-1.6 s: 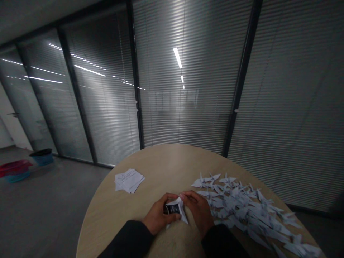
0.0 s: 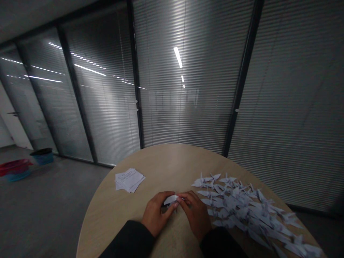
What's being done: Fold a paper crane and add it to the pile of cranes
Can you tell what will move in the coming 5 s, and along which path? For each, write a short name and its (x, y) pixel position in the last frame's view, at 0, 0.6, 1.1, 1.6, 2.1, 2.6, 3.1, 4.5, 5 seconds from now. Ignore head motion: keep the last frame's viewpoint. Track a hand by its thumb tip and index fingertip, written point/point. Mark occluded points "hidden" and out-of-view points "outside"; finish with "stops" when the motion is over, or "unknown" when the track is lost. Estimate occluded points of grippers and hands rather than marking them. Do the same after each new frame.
white origami paper with black printed side: (171, 200) (174, 203) (176, 202) (175, 204) (175, 204) (170, 205) (175, 191) (173, 189) (171, 189)
left hand: (176, 204)/(175, 195) (174, 200)/(176, 197) (177, 205)/(176, 195) (177, 206)/(179, 198) (177, 210)/(178, 195) (168, 190)/(170, 196) (171, 193)/(167, 182) (165, 191)/(167, 187) (163, 189)/(164, 188)
right hand: (179, 198)/(177, 197) (179, 199)/(176, 199) (182, 197)/(181, 199) (179, 197)/(178, 200) (180, 196)/(178, 199) (176, 200)/(174, 195) (183, 193)/(184, 191) stops

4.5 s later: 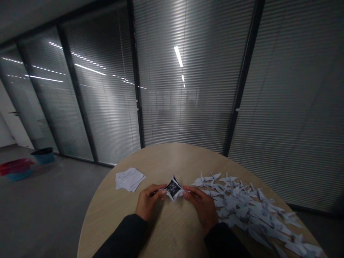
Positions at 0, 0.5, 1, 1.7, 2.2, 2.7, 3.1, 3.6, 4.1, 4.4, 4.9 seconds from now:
left hand: (166, 190)/(167, 186) (163, 188)/(164, 187) (163, 188)/(163, 186) (161, 189)/(162, 188) (161, 186)/(162, 189) (165, 191)/(161, 184) (165, 190)/(159, 189) (167, 190)/(160, 179) (171, 196)/(159, 178) (167, 190)/(163, 184) (165, 190)/(167, 188)
right hand: (183, 192)/(182, 189) (184, 192)/(182, 189) (185, 191)/(184, 191) (188, 190)/(187, 190) (186, 190)/(186, 190) (178, 195)/(178, 195) (179, 194)/(179, 198) (181, 191)/(180, 192) (180, 193)/(178, 191) (181, 192)/(178, 190) (182, 192)/(181, 186)

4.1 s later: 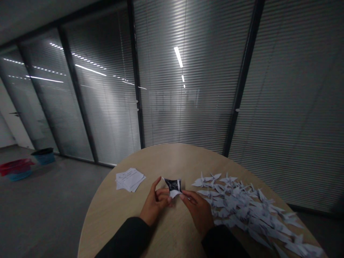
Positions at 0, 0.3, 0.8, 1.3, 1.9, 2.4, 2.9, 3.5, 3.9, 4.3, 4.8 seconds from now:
white origami paper with black printed side: (173, 187) (172, 187) (175, 192) (175, 191) (175, 188) (174, 188) (173, 192) (174, 191) (173, 192) (173, 194) (174, 195)
left hand: (172, 198)/(160, 179) (168, 192)/(164, 185) (167, 192)/(168, 189) (169, 194)/(168, 187) (165, 190)/(164, 186) (165, 189)/(165, 184) (170, 194)/(169, 186) (169, 193)/(167, 189) (167, 192)/(167, 191) (167, 191)/(167, 193) (168, 194)/(164, 193)

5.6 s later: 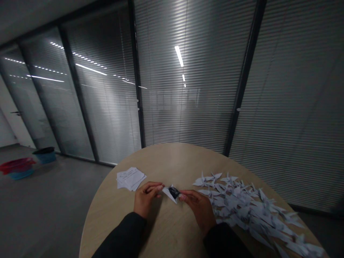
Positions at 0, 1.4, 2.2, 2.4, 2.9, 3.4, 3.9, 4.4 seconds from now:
left hand: (163, 186)/(161, 185) (167, 187)/(164, 183) (174, 198)/(172, 194) (175, 200)/(172, 197) (175, 200)/(169, 196) (166, 196)/(169, 190) (168, 193)/(166, 183) (171, 194)/(169, 186)

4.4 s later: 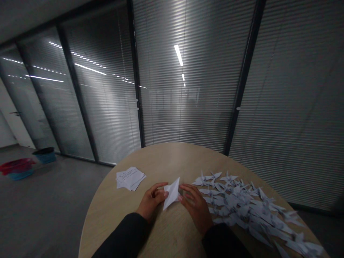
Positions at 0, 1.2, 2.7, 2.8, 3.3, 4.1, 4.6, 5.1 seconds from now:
left hand: (170, 193)/(168, 185) (168, 196)/(170, 193) (169, 194)/(167, 193) (169, 194)/(167, 193) (170, 196)/(170, 190) (169, 194)/(169, 191) (169, 194)/(169, 195) (167, 191)/(167, 194)
right hand: (180, 196)/(179, 187) (179, 199)/(176, 195) (179, 199)/(175, 197) (179, 199)/(175, 197) (181, 197)/(177, 193) (181, 196)/(177, 196) (182, 194)/(179, 197) (179, 198)/(177, 199)

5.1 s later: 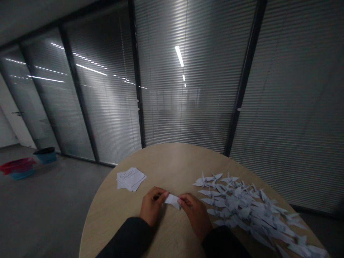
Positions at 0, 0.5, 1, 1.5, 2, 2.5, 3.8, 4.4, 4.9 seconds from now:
white origami paper with black printed side: (173, 201) (173, 198) (174, 192) (172, 193) (175, 193) (175, 197) (173, 202) stops
left hand: (168, 192)/(168, 196) (167, 192)/(165, 187) (172, 196)/(169, 187) (172, 197)/(169, 184) (172, 197)/(169, 185) (172, 198)/(172, 192) (174, 199)/(173, 198) (177, 204)/(176, 197) (179, 214)/(177, 196)
right hand: (180, 199)/(178, 201) (182, 197)/(179, 199) (181, 196)/(181, 197) (176, 203)/(175, 199) (183, 195)/(183, 187) (181, 198)/(178, 193) (177, 201)/(175, 202) (178, 202)/(177, 201) (178, 200)/(178, 201)

